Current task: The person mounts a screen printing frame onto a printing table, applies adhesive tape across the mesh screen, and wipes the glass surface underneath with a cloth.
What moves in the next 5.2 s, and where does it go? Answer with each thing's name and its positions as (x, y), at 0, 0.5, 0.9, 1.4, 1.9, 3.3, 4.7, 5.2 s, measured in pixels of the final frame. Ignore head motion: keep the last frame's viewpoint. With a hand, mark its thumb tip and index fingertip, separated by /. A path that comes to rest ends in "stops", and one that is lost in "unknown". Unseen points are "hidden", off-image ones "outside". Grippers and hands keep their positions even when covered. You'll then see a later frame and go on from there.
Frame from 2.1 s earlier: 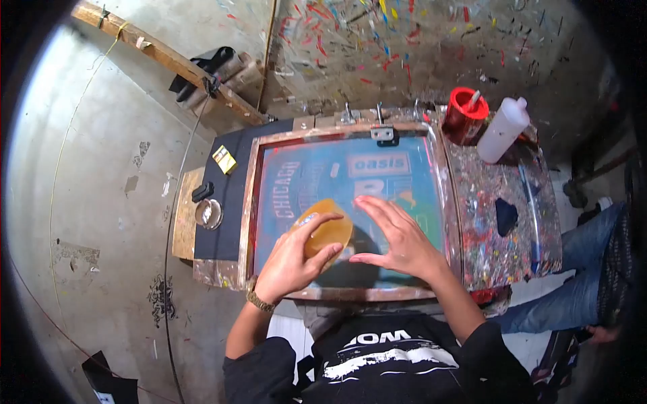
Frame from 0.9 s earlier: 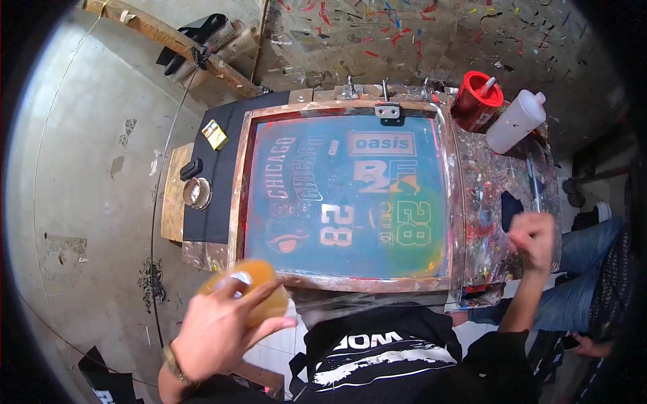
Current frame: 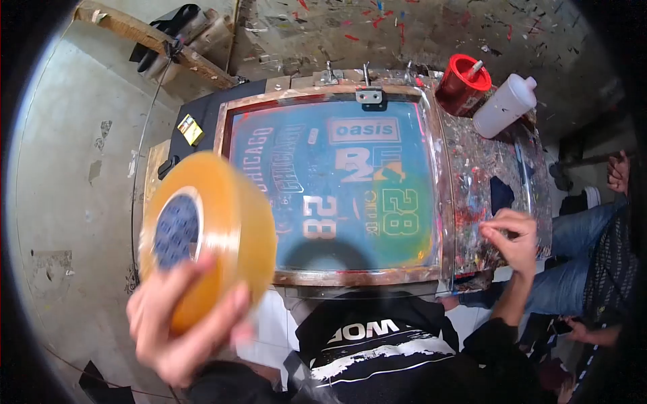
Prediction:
roll of clear yellowish packing tape: (207, 240) (256, 162) (259, 164) (259, 164) (259, 164) (259, 164) (184, 295) (234, 299)
strip of clear tape: (394, 288) (381, 244) (383, 198) (374, 201) (376, 203) (373, 210) hidden hidden
left hand: (255, 326)/(237, 285) (300, 162)/(282, 140) (384, 246)/(385, 234) (372, 250)/(370, 250) (374, 252)/(364, 250) (391, 280)/(379, 266) (268, 401)/(249, 365) outside
right hand: (483, 236)/(483, 230) (450, 223)/(425, 204) (384, 158)/(380, 151) (373, 158)/(371, 154) (374, 162)/(374, 155) (366, 179)/(357, 147) (557, 261)/(557, 258) (498, 270)/(496, 266)

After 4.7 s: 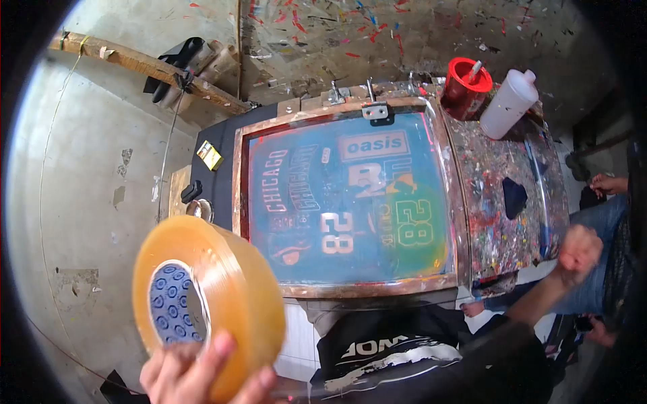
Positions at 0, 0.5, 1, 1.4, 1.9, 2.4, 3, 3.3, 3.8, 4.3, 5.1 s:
roll of clear yellowish packing tape: (207, 305) (250, 308) (292, 159) (304, 172) stops
strip of clear tape: hidden (472, 306) (483, 267) (452, 234) (459, 226) (448, 216) (442, 207) (440, 206) (440, 205) (440, 202) (443, 211)
left hand: (277, 397)/(259, 362) (290, 402)/outside (327, 167)/(325, 150) (420, 240)/(409, 186) (413, 198)/(419, 192) (427, 163)/(429, 160) (428, 156)/(427, 143) (427, 155)/(426, 142) (428, 155)/(425, 143) (428, 155)/(427, 137) (438, 196)/(436, 170)
right hand: (569, 259)/(570, 256) (512, 273)/(510, 269) (536, 248)/(540, 234) (507, 232)/(502, 214) (504, 252)/(507, 249) (453, 272)/(456, 272) (446, 263)/(463, 255) (445, 262)/(462, 250) (443, 262)/(460, 250) (447, 261)/(456, 243) (431, 272)/(444, 271)

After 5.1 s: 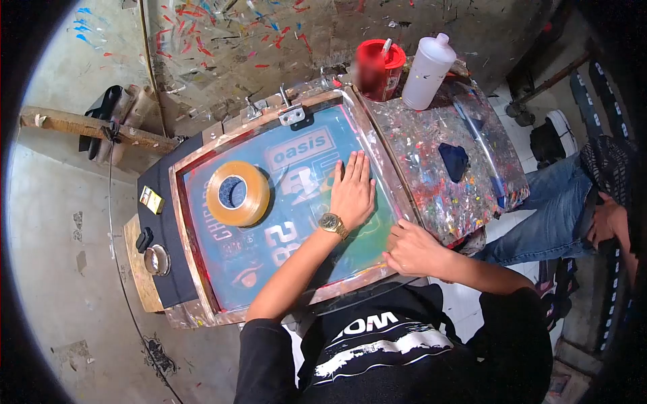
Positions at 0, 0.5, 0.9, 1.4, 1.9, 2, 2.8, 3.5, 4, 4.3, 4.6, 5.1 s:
roll of clear yellowish packing tape: (238, 194) (238, 194) (238, 194) (238, 194) (238, 194) (238, 194) (239, 195) (242, 315) (195, 368) (204, 349) (211, 252) (237, 231)
strip of clear tape: hidden hidden hidden hidden hidden hidden hidden hidden hidden (429, 303) (401, 282) (377, 275)
left hand: (373, 181)/(364, 157) (373, 170)/(361, 144) (371, 165)/(357, 137) (363, 150)/(350, 126) (409, 270)/(400, 251) (414, 272)/(404, 256) (263, 221)/(242, 204) (299, 353)/(275, 316) outside outside (231, 281)/(240, 274) (277, 234)/(254, 211)
right hand: (386, 257)/(400, 252) (384, 262)/(397, 256) (385, 243)/(398, 237) (388, 262)/(405, 257) (366, 179)/(368, 170) (357, 165)/(358, 157) (277, 192)/(274, 187) (476, 273)/(471, 267) (536, 322)/(542, 321) (460, 257)/(458, 256) (435, 243)/(433, 238) (411, 253)/(402, 245)

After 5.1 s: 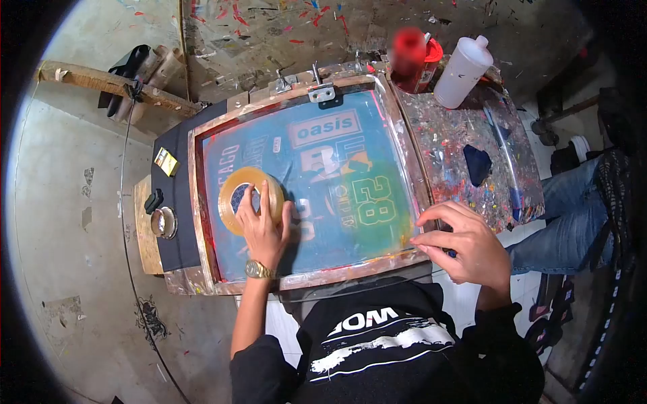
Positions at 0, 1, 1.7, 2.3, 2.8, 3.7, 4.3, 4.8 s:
roll of clear yellowish packing tape: (251, 201) (252, 202) (252, 202) (252, 202) (252, 202) (252, 202) (257, 211) (253, 289)
strip of clear tape: (389, 265) (385, 251) (378, 249) (378, 253) (378, 253) hidden hidden hidden
left hand: (291, 209)/(271, 183) (352, 255)/(350, 255) (342, 252)/(344, 253) (348, 253)/(340, 253) (349, 257)/(334, 253) (387, 272)/(371, 260) (280, 240)/(258, 214) (319, 333)/(298, 289)
right hand: (427, 247)/(419, 238) (416, 235)/(415, 234) (418, 234)/(414, 232) (417, 230)/(413, 229) (414, 240)/(411, 223) (378, 236)/(382, 229) (293, 196)/(292, 192) (502, 277)/(502, 269)

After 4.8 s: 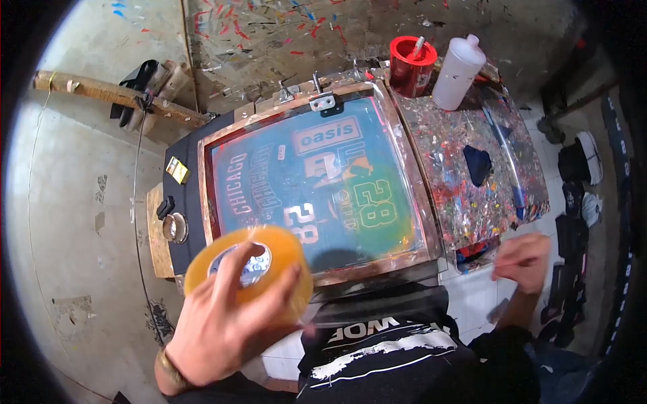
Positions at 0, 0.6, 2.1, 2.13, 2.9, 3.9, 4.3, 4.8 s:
roll of clear yellowish packing tape: (249, 278) (208, 301) (240, 181) (240, 181) (240, 181) (240, 181) (246, 191) (242, 260)
strip of clear tape: hidden (447, 267) (358, 171) (357, 171) (355, 167) hidden hidden hidden
left hand: (308, 321)/(289, 279) outside/(269, 393) (325, 184)/(324, 185) (326, 185)/(324, 186) (332, 186)/(321, 178) (278, 189)/(257, 172) (264, 214)/(243, 193) (302, 307)/(284, 254)
right hand: (498, 273)/(498, 265) (475, 233)/(475, 231) (394, 164)/(389, 157) (395, 163)/(389, 157) (396, 163)/(387, 151) (295, 156)/(286, 134) (276, 171)/(280, 170) (496, 241)/(497, 240)

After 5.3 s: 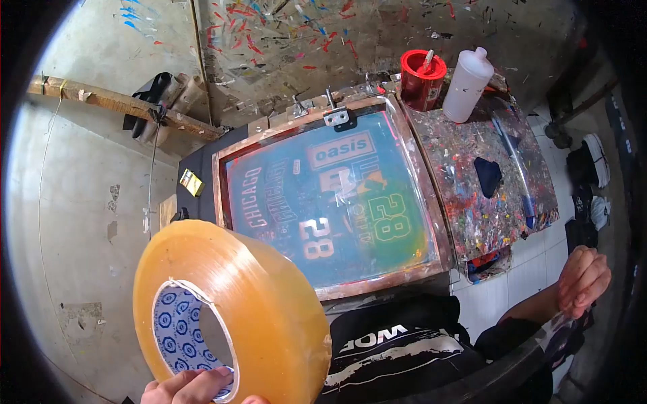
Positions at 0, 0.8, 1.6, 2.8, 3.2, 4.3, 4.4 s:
roll of clear yellowish packing tape: (228, 321) (250, 180) (257, 187) stops
strip of clear tape: hidden (402, 214) (369, 180) (363, 168) (359, 164) stops
left hand: outside (278, 181)/(275, 168) (339, 191)/(340, 185) (333, 188)/(322, 178) (319, 183)/(314, 172) (331, 191)/(320, 178) (332, 191)/(320, 178)
right hand: (563, 322)/(573, 307) (433, 194)/(432, 189) (397, 167)/(398, 161) (405, 170)/(403, 160) (404, 151)/(400, 151) stops

